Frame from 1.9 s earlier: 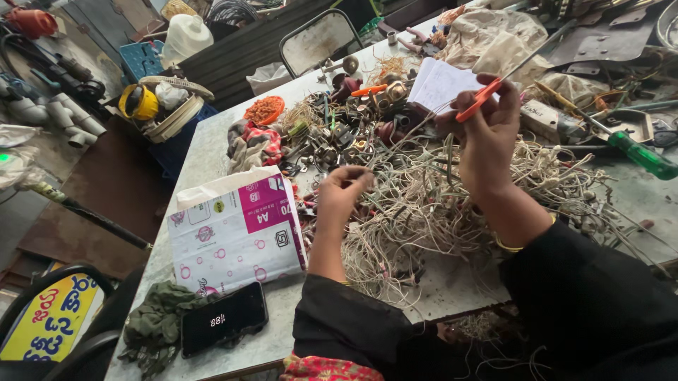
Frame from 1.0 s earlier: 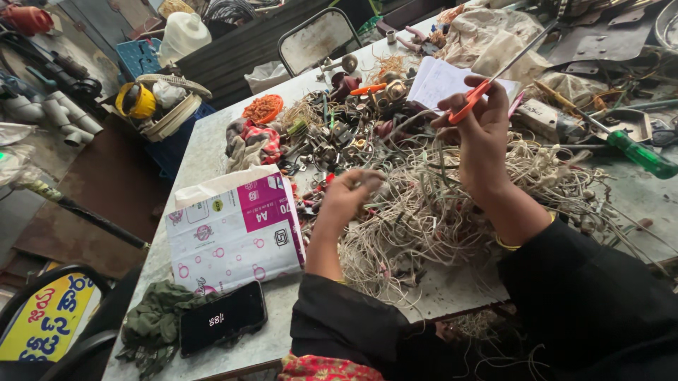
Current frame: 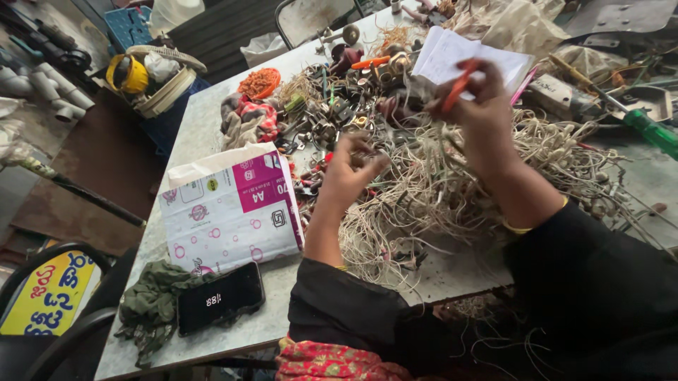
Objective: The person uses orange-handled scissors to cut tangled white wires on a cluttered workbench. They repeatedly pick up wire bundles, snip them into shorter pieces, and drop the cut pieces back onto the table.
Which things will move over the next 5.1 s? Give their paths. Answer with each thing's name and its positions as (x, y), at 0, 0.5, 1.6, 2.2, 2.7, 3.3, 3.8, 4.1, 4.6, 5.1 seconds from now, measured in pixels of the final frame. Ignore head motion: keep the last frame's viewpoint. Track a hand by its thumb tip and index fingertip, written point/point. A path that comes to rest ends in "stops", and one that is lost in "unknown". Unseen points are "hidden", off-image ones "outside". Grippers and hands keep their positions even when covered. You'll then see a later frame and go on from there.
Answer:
orange-handled scissors: (466, 74) (494, 56) (439, 93) (414, 117) (416, 112) (413, 115) (426, 103) (428, 100) (424, 108) (397, 138)
short white wire with connector: hidden (413, 247) (367, 146) (389, 135) (393, 144) (391, 140) (391, 139) (389, 136) (364, 136) (375, 134)
left hand: (388, 163)/(374, 140) (410, 265)/(421, 237) (370, 146)/(360, 130) (380, 150)/(380, 131) (393, 154)/(392, 141) (389, 149)/(386, 142) (382, 148)/(384, 137) (379, 147)/(379, 140) (343, 140)/(342, 133) (368, 145)/(360, 127)
right hand: (448, 90)/(460, 63) (467, 77)/(483, 54) (421, 119)/(419, 93) (397, 144)/(405, 117) (399, 140)/(407, 116) (397, 144)/(402, 118) (404, 133)/(410, 110) (405, 131)/(411, 111) (403, 134)/(410, 112) (390, 165)/(394, 142)

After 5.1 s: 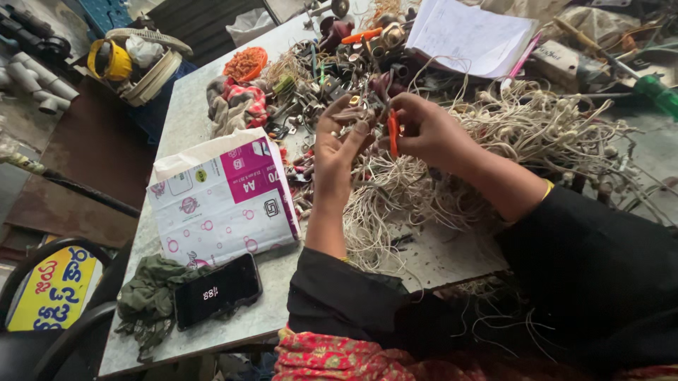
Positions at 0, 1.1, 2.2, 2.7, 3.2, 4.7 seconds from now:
orange-handled scissors: (391, 116) (437, 79) (368, 137) (369, 136) (372, 134) (385, 136)
short white wire with connector: (368, 114) (386, 137) (333, 125) (333, 116) (347, 116) (368, 114)
left hand: (361, 126)/(351, 107) (396, 149)/(384, 141) (324, 112)/(322, 108) (323, 120)/(322, 107) (339, 122)/(339, 109) (366, 126)/(368, 112)
right hand: (385, 146)/(389, 121) (414, 99)/(419, 79) (389, 163)/(380, 132) (383, 166)/(380, 130) (378, 166)/(380, 122) (388, 161)/(394, 130)

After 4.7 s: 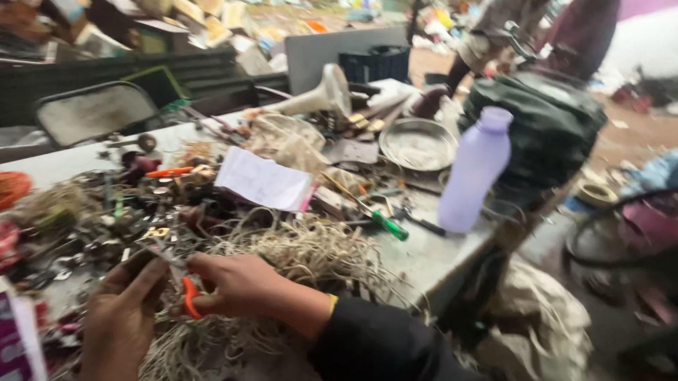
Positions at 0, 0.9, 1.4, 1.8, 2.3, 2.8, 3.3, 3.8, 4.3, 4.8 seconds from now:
orange-handled scissors: (184, 280) (200, 274) (227, 246) (175, 291) (179, 277) (212, 241) (189, 266) (190, 272) (190, 268) (216, 259)
short white wire with connector: (164, 259) (190, 238) (204, 227) (160, 268) (156, 266) (157, 262) (173, 272) (170, 273) (164, 279) (144, 272)
left hand: (161, 272)/(164, 257) (166, 257)/(169, 246) (194, 232)/(201, 224) (147, 274)/(149, 266) (141, 273)/(142, 266) (137, 266)/(133, 261) (165, 275)/(165, 266) (155, 274)/(161, 266) (141, 273)/(149, 265) (119, 279)/(113, 272)
right hand: (189, 308)/(195, 273) (200, 297)/(204, 261) (223, 276)/(229, 235) (177, 323)/(188, 280) (188, 301)/(191, 284) (174, 274)/(191, 232) (169, 288)/(175, 254) (179, 282)/(176, 251) (175, 289)/(172, 265) (174, 286)/(176, 251)

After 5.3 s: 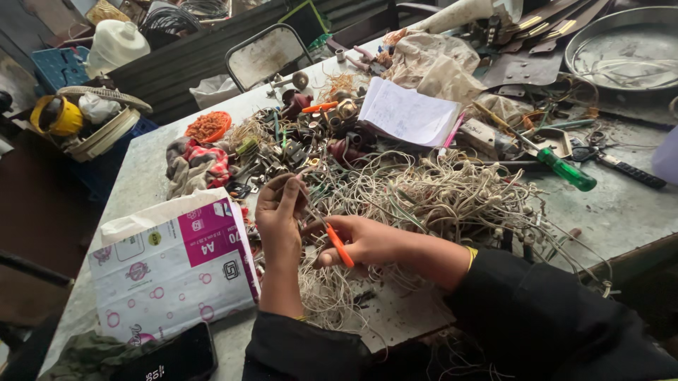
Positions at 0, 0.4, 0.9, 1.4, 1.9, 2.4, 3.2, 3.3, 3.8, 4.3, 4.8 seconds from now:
orange-handled scissors: (329, 231) (330, 226) (328, 222) (334, 210) (337, 212) (371, 168) (326, 188) (325, 189) (332, 187) (346, 172) (339, 185)
short white wire with connector: (302, 188) (308, 182) (302, 180) (317, 183) (323, 184) (281, 184) (343, 185) (342, 185) (330, 188) hidden hidden
white wire piece: hidden hidden hidden hidden hidden hidden hidden hidden hidden (338, 222) (330, 187)
left hand: (290, 183)/(289, 178) (295, 184)/(293, 176) (292, 182)/(288, 173) (307, 185)/(307, 174) (312, 185)/(312, 176) (278, 185)/(271, 174) (343, 186)/(340, 175) (340, 187)/(337, 176) (332, 190)/(328, 178) (336, 227)/(331, 220) (324, 192)/(327, 182)
right hand: (322, 263)/(306, 231) (319, 244)/(307, 231) (321, 242)/(308, 238) (326, 223)/(316, 226) (327, 225)/(324, 232) (351, 174)/(344, 179) (338, 213)/(339, 184) (339, 214)/(338, 183) (343, 210)/(338, 182) (350, 196)/(347, 170) (345, 207)/(339, 183)

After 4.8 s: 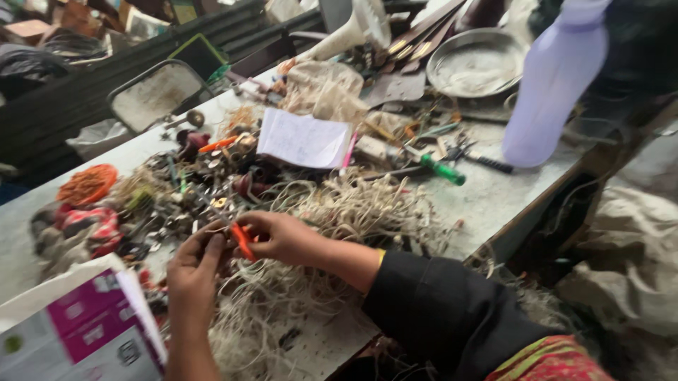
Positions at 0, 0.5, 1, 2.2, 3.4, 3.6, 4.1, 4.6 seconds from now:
orange-handled scissors: (235, 229) (232, 223) (233, 213) (237, 215) (243, 196) (245, 195) (261, 175) (231, 218)
white wire piece: (225, 233) (233, 233) (225, 229) (236, 236) (223, 225) (221, 226) (236, 207) (225, 231)
left hand: (218, 240)/(221, 228) (227, 236)/(226, 232) (212, 236)/(211, 229) (232, 237)/(231, 233) (202, 232)/(204, 219) (198, 231)/(197, 218) (217, 232)/(209, 219) (225, 233)/(222, 229)
right hand: (245, 250)/(236, 226) (249, 245)/(242, 218) (247, 237)/(237, 207) (245, 239)/(236, 213) (242, 223)/(239, 203) (243, 221)/(241, 202) (252, 199)/(253, 183) (237, 237)/(229, 232)

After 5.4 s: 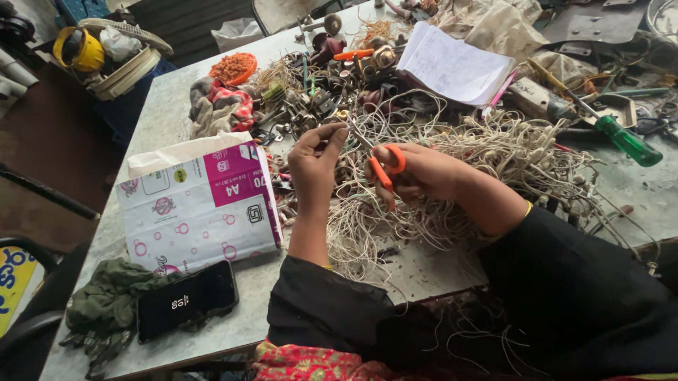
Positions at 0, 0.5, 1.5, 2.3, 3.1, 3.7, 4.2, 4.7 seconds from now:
orange-handled scissors: (374, 155) (377, 155) (451, 85) (464, 75) (460, 81) (438, 90) (376, 162) (378, 163)
white wire piece: (351, 129) (351, 135) (395, 129) (406, 126) hidden hidden hidden hidden
white wire piece: hidden hidden hidden hidden (415, 162) (387, 135) (344, 134) (344, 128)
left hand: (342, 132)/(341, 126) (347, 135)/(343, 130) (387, 147)/(380, 128) (306, 142)/(306, 119) (414, 161)/(408, 143) (378, 139)/(375, 137) (335, 128)/(333, 124) (338, 128)/(334, 120)
right hand: (378, 145)/(369, 177) (375, 163)/(368, 169) (476, 83)/(424, 94) (490, 74)/(435, 82) (480, 82)/(429, 90) (460, 86)/(409, 98) (382, 156)/(371, 190) (385, 149)/(374, 184)

